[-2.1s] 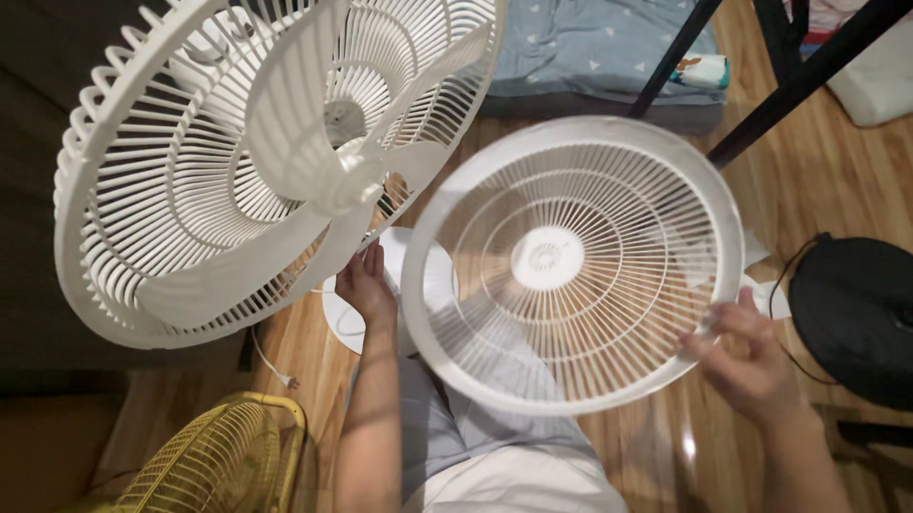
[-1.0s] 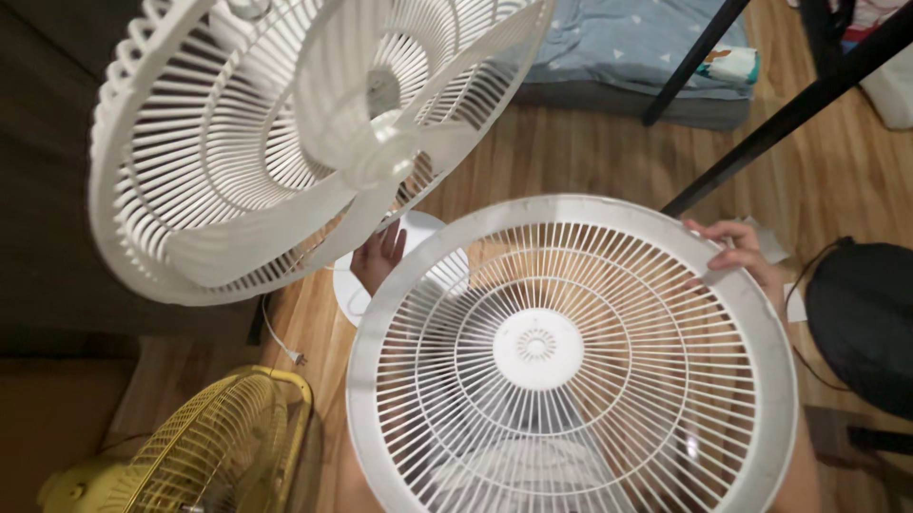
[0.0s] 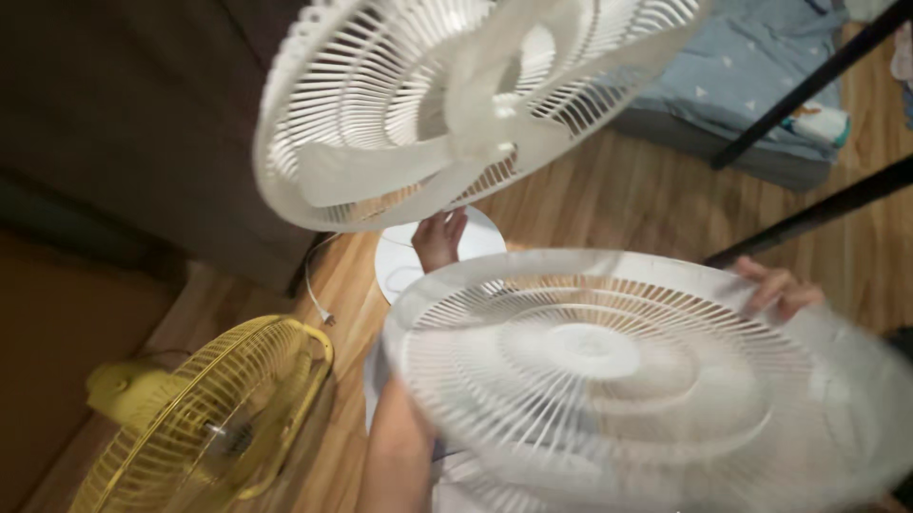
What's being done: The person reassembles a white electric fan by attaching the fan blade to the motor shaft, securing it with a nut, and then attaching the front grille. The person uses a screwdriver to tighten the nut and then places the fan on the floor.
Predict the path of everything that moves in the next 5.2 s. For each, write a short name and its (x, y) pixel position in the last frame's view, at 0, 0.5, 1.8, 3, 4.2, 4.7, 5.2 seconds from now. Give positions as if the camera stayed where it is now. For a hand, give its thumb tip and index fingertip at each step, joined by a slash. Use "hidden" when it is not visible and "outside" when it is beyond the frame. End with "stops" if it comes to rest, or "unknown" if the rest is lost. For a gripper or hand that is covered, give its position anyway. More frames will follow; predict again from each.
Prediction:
white front fan grille: (628, 373) (614, 120) (520, 115) (508, 133) (491, 131) (430, 116) (438, 108)
white pedestal fan: (464, 93) (362, 93) (398, 52) (369, 63) (334, 48) (418, 86) (424, 78)
left hand: (439, 210)/(442, 201) (421, 213)/(435, 193) (472, 234)/(461, 220) (466, 249)/(442, 236) (456, 245)/(432, 232) (441, 240)/(425, 227) (440, 239)/(422, 225)
right hand: (801, 306)/(780, 299) (730, 198)/(693, 151) (639, 127)/(605, 91) (642, 117)/(620, 89) (625, 129)/(601, 95) (623, 116)/(599, 80) (622, 123)/(598, 93)

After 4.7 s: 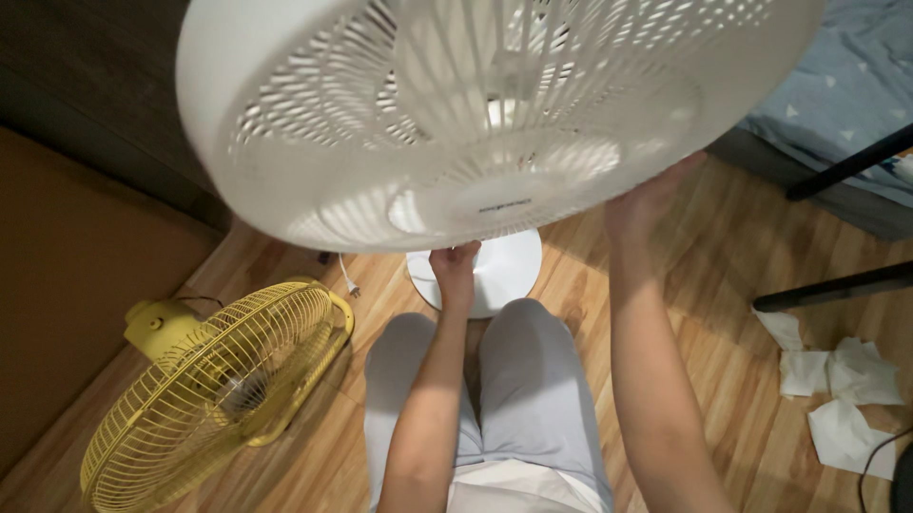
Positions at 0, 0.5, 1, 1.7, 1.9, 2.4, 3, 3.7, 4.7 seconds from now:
white front fan grille: (492, 121) (500, 118) (497, 150) (497, 256) (614, 302) hidden hidden outside outside
white pedestal fan: (492, 93) (499, 86) (491, 62) (528, 85) (516, 140) (516, 140) (522, 106) (515, 98) (536, 95)
white blade cap nut: hidden hidden hidden hidden hidden (520, 208) (520, 208) (520, 208) (537, 174)
left hand: (478, 245)/(463, 229) (477, 244)/(461, 227) (484, 255)/(472, 241) (492, 299)/(487, 280) (515, 331)/(514, 306) (428, 258)/(405, 267) (360, 34)/outside (336, 43)/outside (502, 163)/(515, 131)
right hand: (698, 156)/(678, 113) (694, 162)/(673, 126) (702, 181)/(692, 131) (686, 277)/(768, 225) (758, 296)/(842, 254) outside outside outside (546, 158)/(564, 154)

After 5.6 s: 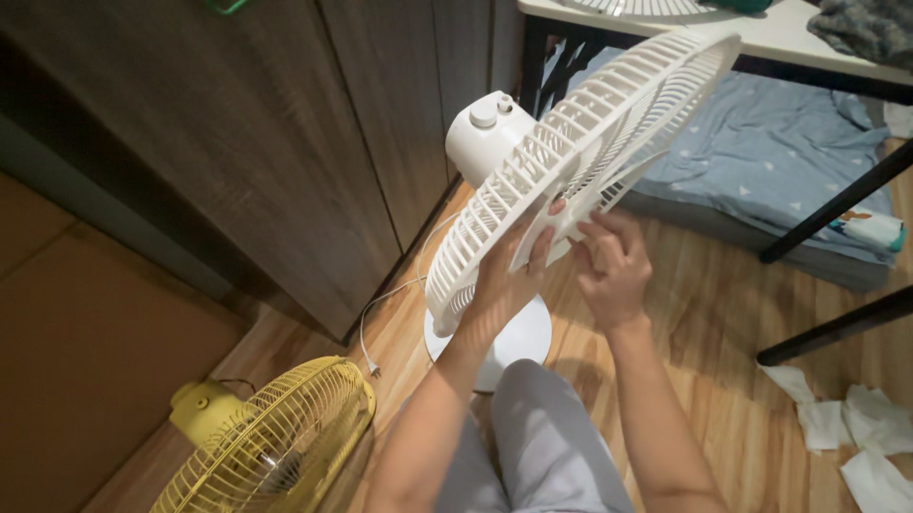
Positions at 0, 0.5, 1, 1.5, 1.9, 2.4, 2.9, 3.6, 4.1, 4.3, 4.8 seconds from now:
white pedestal fan: (571, 171) (568, 175) (566, 173) (562, 173) (556, 169) (555, 165) (548, 165) (556, 166) (629, 238) (622, 262) (622, 262)
white blade cap nut: (581, 232) (588, 239) (579, 244) (578, 239) (574, 234) (577, 230) (557, 234) (432, 372) (331, 484) stops
left hand: (550, 227)/(558, 198) (544, 229)/(553, 203) (541, 229)/(552, 202) (537, 230)/(548, 206) (532, 230)/(541, 203) (533, 230)/(540, 207) (531, 225)/(534, 211) (528, 233)/(528, 210) (536, 348)/(538, 316) (432, 434)/(430, 412) outside
right hand: (576, 240)/(583, 222) (602, 233)/(585, 239) (564, 261)/(585, 233) (553, 267)/(593, 230) (546, 273)/(573, 231) (548, 251)/(597, 200) (576, 232)/(554, 236) (569, 264)/(570, 260) (510, 346)/(506, 342) stops

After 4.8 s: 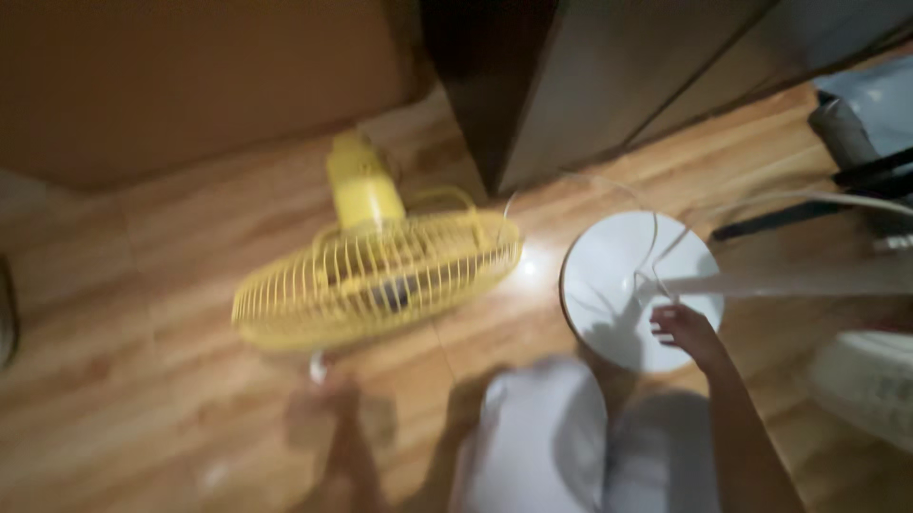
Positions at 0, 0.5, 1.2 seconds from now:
white blade cap nut: (317, 370) (482, 342) outside
left hand: (338, 377)/(327, 373) (496, 340)/(495, 326) outside
right hand: (655, 316)/(651, 313) (697, 331)/(687, 325) outside

